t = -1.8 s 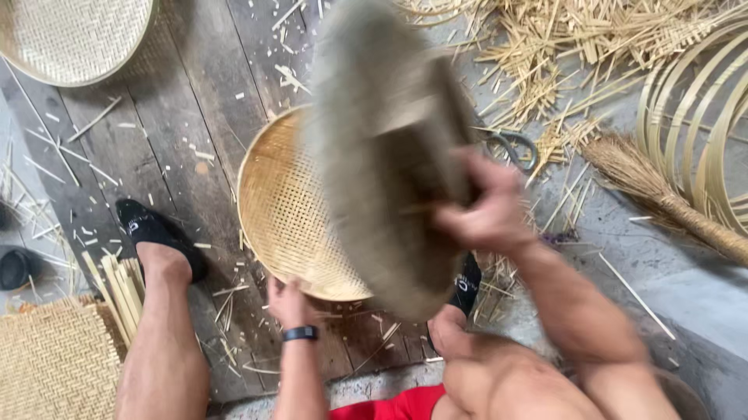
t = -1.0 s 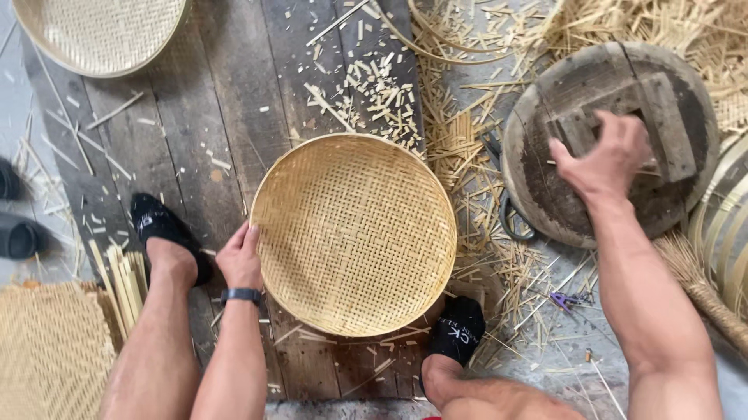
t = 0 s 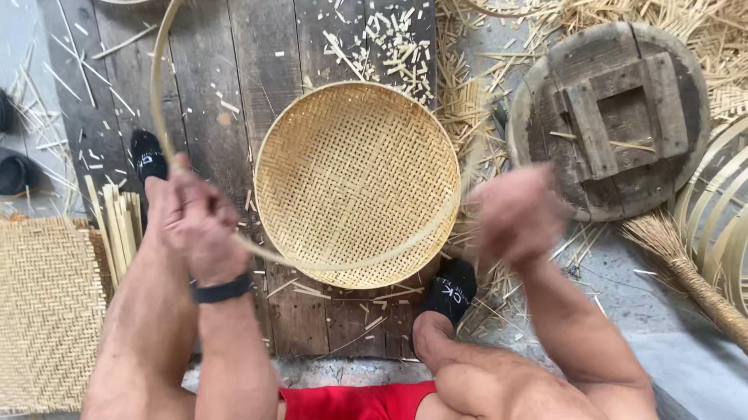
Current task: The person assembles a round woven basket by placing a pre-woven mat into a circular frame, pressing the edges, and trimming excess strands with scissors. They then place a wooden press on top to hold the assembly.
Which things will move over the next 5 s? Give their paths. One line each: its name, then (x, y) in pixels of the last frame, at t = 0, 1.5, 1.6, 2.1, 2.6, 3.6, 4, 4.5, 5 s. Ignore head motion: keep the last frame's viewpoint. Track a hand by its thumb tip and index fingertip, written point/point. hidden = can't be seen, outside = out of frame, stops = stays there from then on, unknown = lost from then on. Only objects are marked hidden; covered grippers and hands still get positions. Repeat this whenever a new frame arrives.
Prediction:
round woven bamboo basket: (356, 184) (356, 184) (356, 184) (356, 184) (343, 164) (337, 175) (340, 176) (333, 179) (339, 183)
thin bamboo hoop: (318, 117) (345, 203) (345, 206) (379, 188) (364, 172) (361, 184) (360, 188) (351, 188) (343, 182)
small purple clip: hidden (604, 223) (591, 224) (497, 167) (479, 183) (469, 153) (345, 76) (331, 82) (317, 87)
left hand: (179, 175)/(185, 155) (238, 209)/(236, 204) (241, 211)/(240, 206) (271, 200)/(264, 196) (268, 148)/(254, 138) (291, 106)/(289, 97) (304, 100)/(304, 91) (307, 92)/(307, 87) (320, 304)/(309, 275)
right hand: (469, 204)/(477, 208) (594, 227)/(599, 211) (576, 229)/(572, 219) (468, 152)/(473, 146) (460, 171)/(467, 156) (458, 158)/(454, 142) (352, 89)/(338, 67) (330, 98)/(318, 79) (391, 288)/(389, 277)

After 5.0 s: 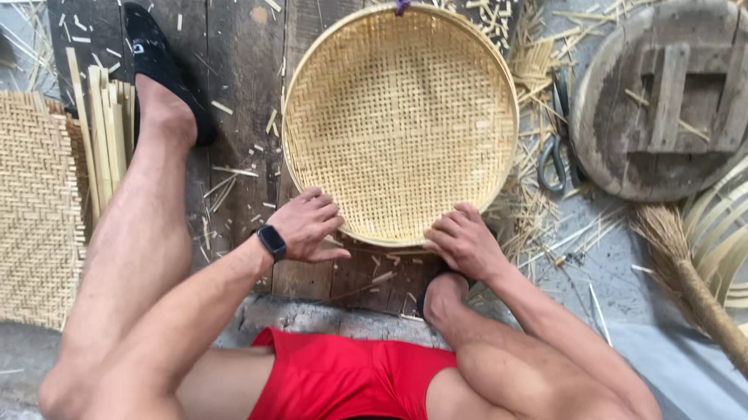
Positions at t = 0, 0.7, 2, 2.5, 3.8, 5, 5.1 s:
round woven bamboo basket: (400, 126) (400, 129) (414, 117) (413, 120) (419, 100) (406, 113) (406, 113)
thin bamboo hoop: (400, 126) (401, 130) (413, 118) (413, 121) (423, 100) (525, 254) (518, 266)
left hand: (348, 250)/(339, 219) (356, 233)/(336, 221) (355, 222)/(343, 206) (369, 219)/(356, 211) (301, 66)/(297, 48) (493, 304)/(492, 280) (486, 327)/(484, 313)
right hand: (427, 247)/(427, 235) (427, 239)/(428, 232) (464, 210)/(463, 204) (431, 220)/(432, 213) (352, 77)/(340, 20) (548, 313)/(542, 278) (522, 348)/(511, 310)

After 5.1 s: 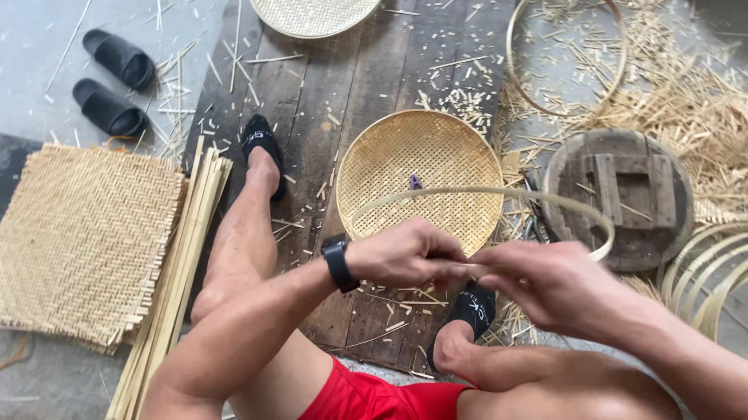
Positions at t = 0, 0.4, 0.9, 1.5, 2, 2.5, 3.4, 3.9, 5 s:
thin bamboo hoop: (482, 230) (466, 251) (485, 257) (511, 270) (550, 259) (615, 219) (435, 204) (416, 196) (417, 198)
left hand: (466, 270)/(466, 273) (451, 285)/(445, 291) (456, 286)/(461, 292) (470, 295)/(477, 304) (403, 223)/(419, 209) (369, 140)/(387, 151) (368, 156)/(357, 146) (368, 132)/(369, 136) (375, 134)/(375, 135)
right hand: (490, 285)/(481, 262) (476, 303)/(459, 270) (489, 300)/(466, 262) (492, 312)/(485, 273) (637, 301)/(626, 278) (445, 323)/(435, 295) (499, 145)/(496, 143) (491, 158)/(491, 158) (493, 164)/(493, 161)

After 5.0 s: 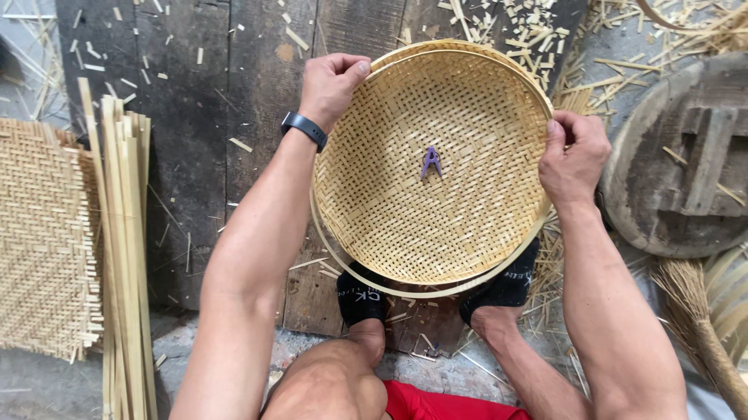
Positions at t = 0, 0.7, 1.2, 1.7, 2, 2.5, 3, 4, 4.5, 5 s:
round woven bamboo basket: (431, 163) (431, 162) (436, 162) (435, 163) (439, 163) (430, 181) (434, 166) (435, 165) stops
small purple clip: (431, 162) (431, 162) (431, 162) (431, 162) (431, 162) (431, 162) (431, 162) (431, 162) (431, 162) (416, 85)
left hand: (368, 63)/(369, 61) (361, 82)/(367, 59) (360, 82)/(366, 63) (362, 82)/(367, 61) (364, 79)/(371, 59) (324, 51)/(331, 44) (362, 85)/(362, 76) (361, 79)/(366, 65) stops
right hand: (554, 123)/(555, 118) (550, 117)/(551, 118) (473, 140)/(490, 137) (471, 148)/(497, 137) (558, 151)/(567, 146) (616, 136)/(617, 127) (571, 142)/(581, 135) (553, 143)/(565, 144) (467, 160)/(486, 148) (425, 99)/(429, 79)

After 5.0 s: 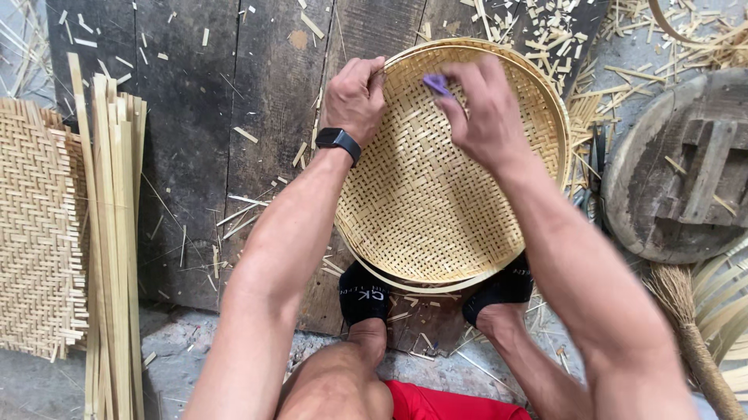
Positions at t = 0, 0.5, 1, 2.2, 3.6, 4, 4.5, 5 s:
round woven bamboo basket: (449, 161) (449, 167) (441, 170) (436, 176) (441, 161) (447, 167) (441, 170) (441, 170)
thin bamboo hoop: (451, 168) (448, 173) (441, 179) (437, 180) (442, 162) (448, 167) (443, 170) (443, 171)
small purple clip: (437, 84) (415, 82) (389, 80) stops
left hand: (379, 71)/(381, 63) (382, 85)/(379, 79) (388, 222)/(387, 192) (376, 270)/(372, 261) (373, 274)/(354, 249) stops
right hand: (443, 99)/(449, 78) (378, 78)/(383, 71) (438, 306)/(444, 278) (442, 283)/(446, 276) (468, 80)/(489, 57) (447, 59)/(473, 57) (524, 102)/(546, 107) (540, 107)/(556, 103)

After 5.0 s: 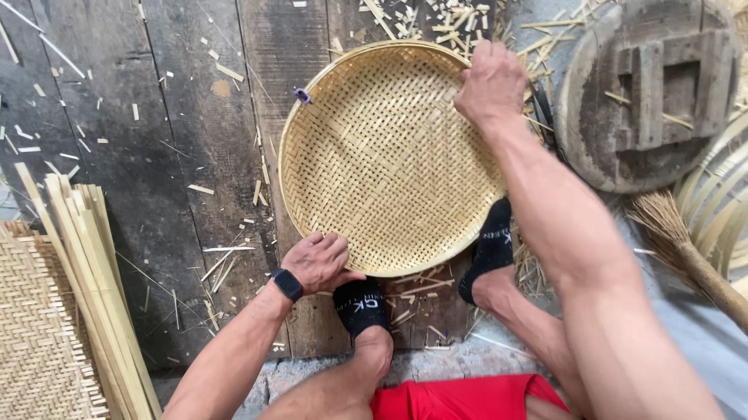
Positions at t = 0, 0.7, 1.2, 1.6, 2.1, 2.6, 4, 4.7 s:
round woven bamboo basket: (395, 159) (380, 152) (378, 152) (376, 150) (379, 156) (380, 161) (389, 136) (387, 139)
thin bamboo hoop: (395, 159) (380, 152) (378, 152) (376, 150) (379, 156) (380, 161) (389, 136) (387, 139)
small purple clip: (302, 96) (302, 96) (302, 96) (302, 96) (302, 96) (302, 96) (266, 112) (268, 113)
left hand: (362, 276)/(335, 259) (375, 274)/(348, 260) (382, 274)/(354, 267) (383, 273)/(354, 267) (381, 274)/(358, 266) (380, 271)/(358, 269) (361, 264)/(338, 251) (361, 265)/(339, 249)
right hand: (468, 72)/(482, 64) (484, 108)/(496, 101) (485, 131)/(493, 130) (482, 148)/(490, 146) (419, 261)/(415, 248) (412, 261)/(416, 250) (272, 111)/(269, 104) (330, 173)/(311, 149)

